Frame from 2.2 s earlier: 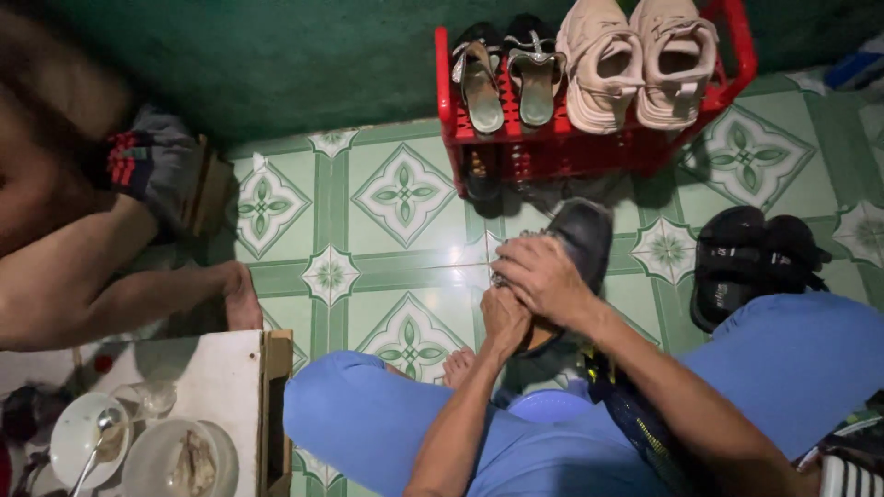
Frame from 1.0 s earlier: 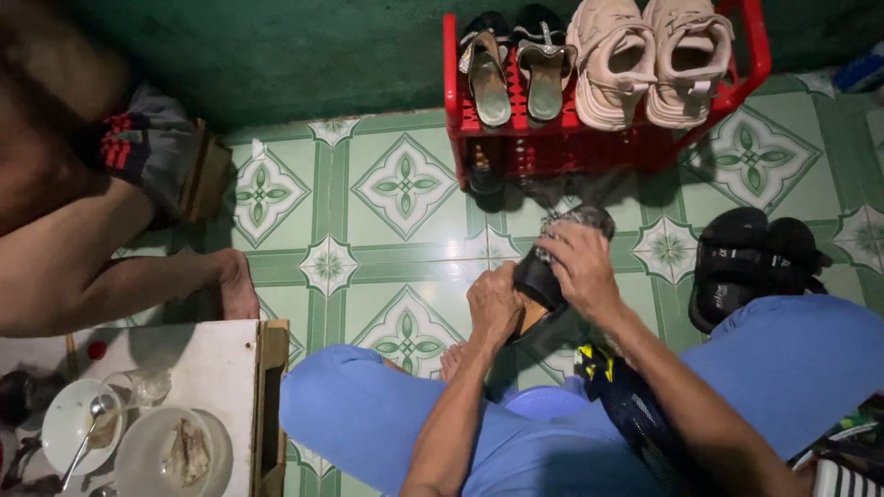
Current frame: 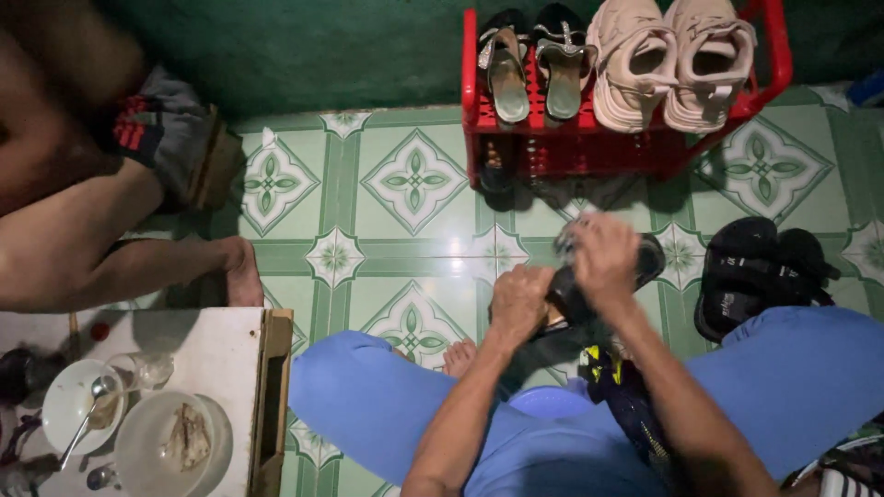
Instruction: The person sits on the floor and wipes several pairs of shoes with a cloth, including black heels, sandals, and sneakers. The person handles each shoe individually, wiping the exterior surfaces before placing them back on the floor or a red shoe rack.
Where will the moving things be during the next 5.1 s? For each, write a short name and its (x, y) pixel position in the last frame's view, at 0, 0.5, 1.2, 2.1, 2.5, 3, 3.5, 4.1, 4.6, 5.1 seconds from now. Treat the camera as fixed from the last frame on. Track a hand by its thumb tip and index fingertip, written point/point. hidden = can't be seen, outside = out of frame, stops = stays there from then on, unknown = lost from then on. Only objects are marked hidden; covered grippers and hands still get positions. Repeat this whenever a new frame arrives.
black leather loafer with tan insole: (576, 289) (540, 288) (503, 240) (500, 299) (507, 243) (556, 260) (537, 237) (568, 198) (551, 203) (557, 191)
black-and-white patterned cloth: (572, 242) (536, 296) (534, 262) (540, 276) (558, 250) (579, 222) (537, 263) (581, 308) (569, 318) (567, 316)
left hand: (543, 291)/(545, 283) (519, 284)/(525, 255) (501, 245)/(484, 246) (538, 290)/(525, 276) (526, 270)/(471, 249) (530, 294)/(531, 285) (513, 279)/(514, 274) (540, 197)/(533, 191) (552, 180)/(535, 159) (564, 186)/(563, 175)
right hand: (578, 244)/(570, 227) (531, 315)/(530, 277) (532, 274)/(536, 250) (532, 314)/(521, 257) (551, 265)/(551, 234) (568, 218)/(578, 193) (526, 265)/(523, 240) (569, 312)/(569, 293) (559, 320)/(557, 303) (557, 317)/(553, 302)

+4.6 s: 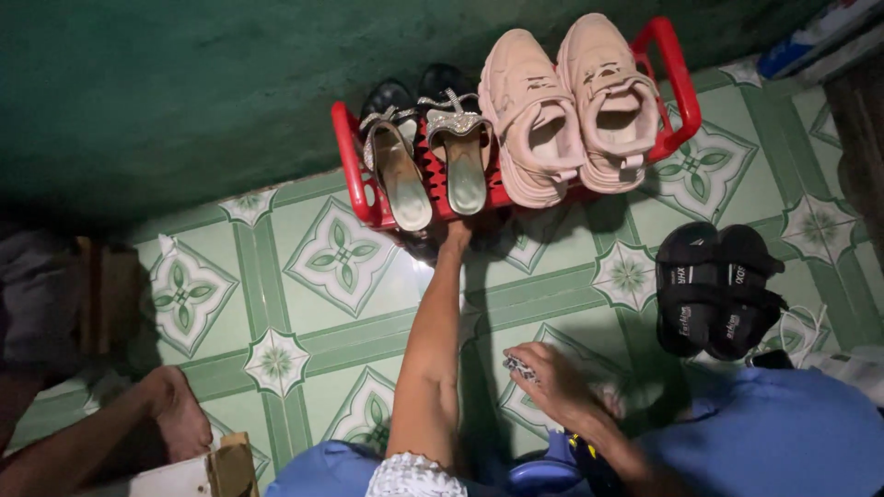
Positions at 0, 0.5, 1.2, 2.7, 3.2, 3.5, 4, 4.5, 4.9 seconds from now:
black leather loafer with tan insole: (478, 232) (478, 228) (471, 218) (433, 258) stops
black-and-white patterned cloth: (521, 367) (517, 370) (508, 367) (648, 307) (588, 307) (552, 308) (492, 308) (511, 317) (535, 287)
black strap sandal: (687, 287) (687, 287) (687, 287) (671, 279) (656, 282) (591, 278) (479, 295) stops
black strap sandal: (743, 290) (743, 290) (743, 290) (732, 278) (715, 278) (635, 268) (520, 294) (508, 295) (502, 328)
left hand: (476, 197)/(454, 177) (487, 209)/(484, 197) (491, 219)/(478, 230) (520, 347)/(520, 348) (510, 347)/(514, 352) (508, 339)/(514, 344) (464, 314)/(469, 315) (463, 319)/(462, 321) (484, 320)/(485, 322)
right hand: (511, 372)/(506, 354) (508, 373)/(501, 356) (496, 372)/(492, 353) (674, 284)/(702, 276) (695, 284)/(699, 275) (631, 280)/(635, 270) (501, 297)/(506, 284) (504, 301)/(500, 281) (534, 273)/(539, 275)

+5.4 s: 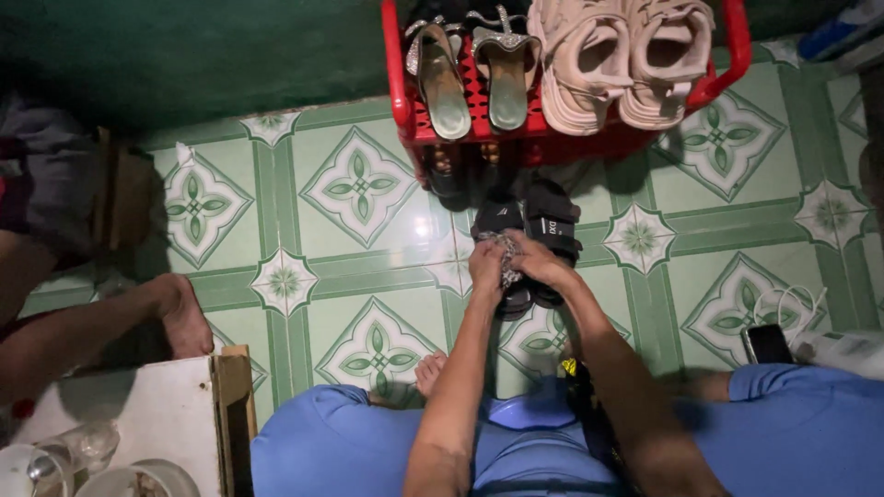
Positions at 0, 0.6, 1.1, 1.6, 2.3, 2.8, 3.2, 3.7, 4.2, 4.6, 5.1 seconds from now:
black-and-white patterned cloth: (504, 254) (566, 242) (554, 239) (463, 216) (554, 195) (536, 223) (510, 212) (565, 191) (569, 195) (484, 232) (503, 191)
black strap sandal: (500, 235) (500, 244) (493, 253) (476, 249) (476, 232) (458, 217) (477, 221) (473, 240) (461, 227) (479, 244) (476, 246)
left hand: (506, 243)/(501, 240) (508, 262)/(511, 263) (475, 256)/(484, 254) (445, 228)/(469, 226) (457, 221)/(454, 214) (423, 219)/(432, 215) (437, 225)/(451, 220) (443, 223)/(467, 232) (427, 212)/(453, 226) (457, 216)/(472, 237) (525, 248)/(514, 252)
right hand: (505, 260)/(500, 229) (567, 234)/(575, 220) (551, 248)/(560, 228) (463, 242)/(458, 220) (548, 206)/(551, 193) (537, 237)/(534, 223) (499, 232)/(496, 213) (557, 209)/(565, 185) (570, 215)/(577, 189) (488, 266)/(491, 248) (517, 211)/(502, 187)

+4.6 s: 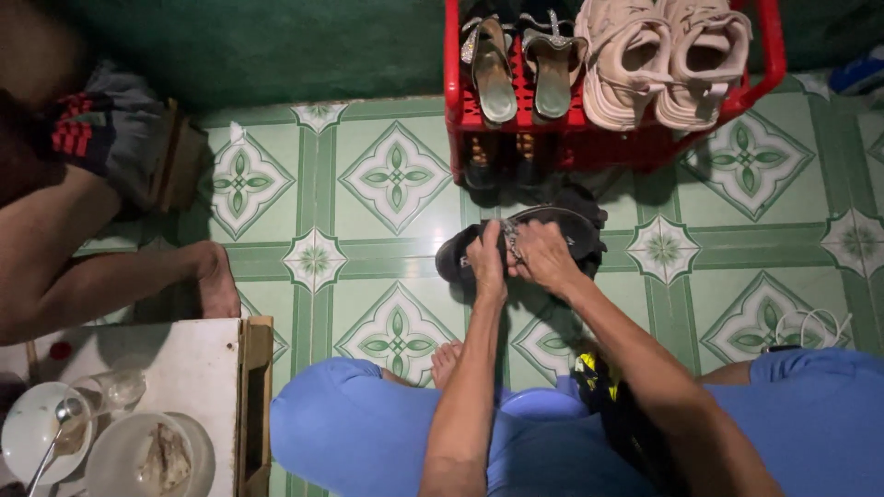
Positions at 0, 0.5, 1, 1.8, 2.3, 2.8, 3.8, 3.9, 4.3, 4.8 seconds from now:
black-and-white patterned cloth: (512, 240) (537, 199) (524, 234) (633, 251) (605, 263) (574, 292) (552, 303) (564, 291) (519, 233) (527, 241)
black strap sandal: (511, 246) (508, 249) (549, 249) (604, 172) (599, 176) (596, 176) (593, 153) stops
black strap sandal: (583, 224) (583, 224) (583, 224) (583, 224) (583, 224) (583, 224) (553, 248) (549, 246) (545, 276) (516, 234)
left hand: (490, 218)/(503, 241) (553, 257)/(541, 261) (563, 284)/(552, 291) (564, 180)/(576, 179) (571, 156)/(588, 145) (575, 163)/(582, 156) (522, 253)/(544, 251) (524, 251)/(542, 251) (498, 252)/(541, 252) (500, 229)/(503, 222)
right hand: (514, 273)/(519, 256) (549, 219)/(537, 194) (526, 215)/(530, 214) (647, 252)/(641, 245) (618, 277)/(605, 249) (575, 282)/(579, 265) (549, 303)/(536, 258) (562, 283)/(534, 256) (530, 222)/(516, 211) (541, 244)/(538, 232)

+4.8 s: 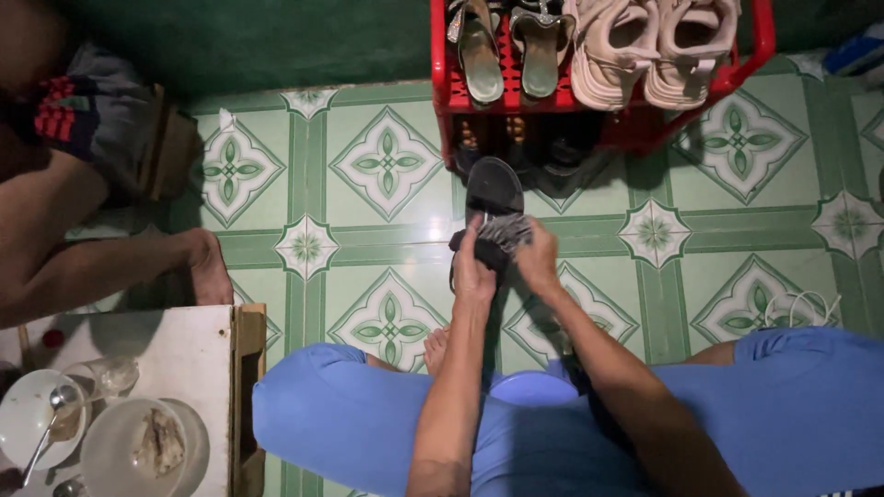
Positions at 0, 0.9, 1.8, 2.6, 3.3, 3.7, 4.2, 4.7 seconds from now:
black-and-white patterned cloth: (506, 232) (548, 208) (495, 223) (518, 283) (537, 222) (435, 269) (478, 239) (574, 251)
black strap sandal: (488, 224) (465, 237) (495, 224) (449, 214) (462, 229) (520, 250) (538, 257) (504, 238)
left hand: (476, 219)/(480, 212) (466, 225)/(491, 241) (470, 223)/(484, 242) (428, 221)/(441, 206) (496, 233)/(492, 237) (531, 257)/(525, 269) (551, 269)/(543, 263) (510, 238)/(513, 250)
right hand: (519, 235)/(516, 222) (559, 209)/(552, 195) (502, 251)/(500, 240) (524, 264)/(522, 262) (539, 214)/(545, 199) (455, 286)/(450, 281) (485, 256)/(480, 251) (552, 240)/(569, 236)

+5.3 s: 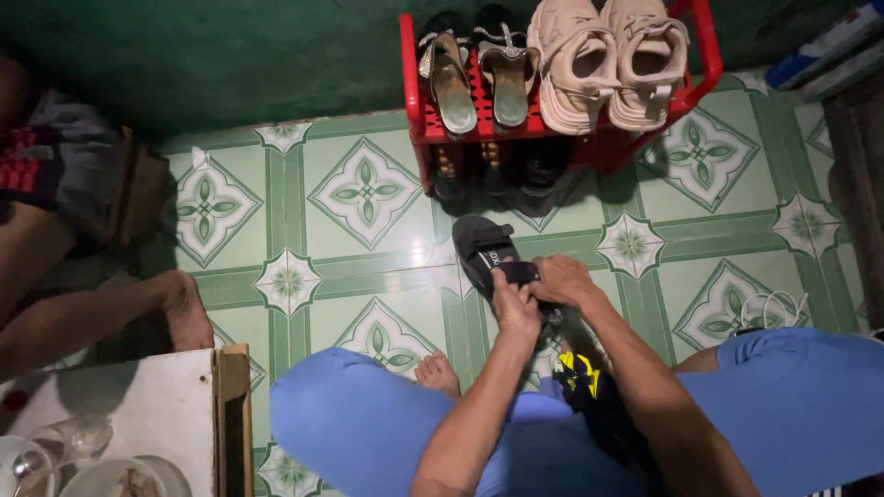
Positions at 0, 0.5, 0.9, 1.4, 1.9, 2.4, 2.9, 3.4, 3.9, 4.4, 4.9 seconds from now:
black-and-white patterned cloth: (548, 312) (657, 267) (663, 225) (626, 212) (610, 189) (574, 209) (532, 231) (504, 231) (511, 245) (506, 257) (540, 263)
black strap sandal: (495, 261) (598, 242) (636, 195) (610, 172) (597, 168) (609, 160) (600, 155) stops
left hand: (492, 255)/(505, 262) (596, 245)/(616, 243) (580, 221)/(575, 208) (546, 182)/(547, 178) (550, 176)/(549, 186) (561, 181)/(554, 183) (529, 196)/(530, 201) (489, 218)/(502, 224) (518, 259)/(508, 238) (507, 257)/(507, 254) (483, 218)/(475, 212)
right hand: (529, 285)/(536, 274) (628, 237)/(632, 231) (663, 188)/(670, 189) (636, 176)/(640, 179) (634, 157)/(634, 157) (635, 152)/(642, 144) (515, 180)/(515, 193) (509, 238)/(497, 211) (516, 247)/(513, 228) (508, 265)/(490, 243) (547, 257)/(537, 240)

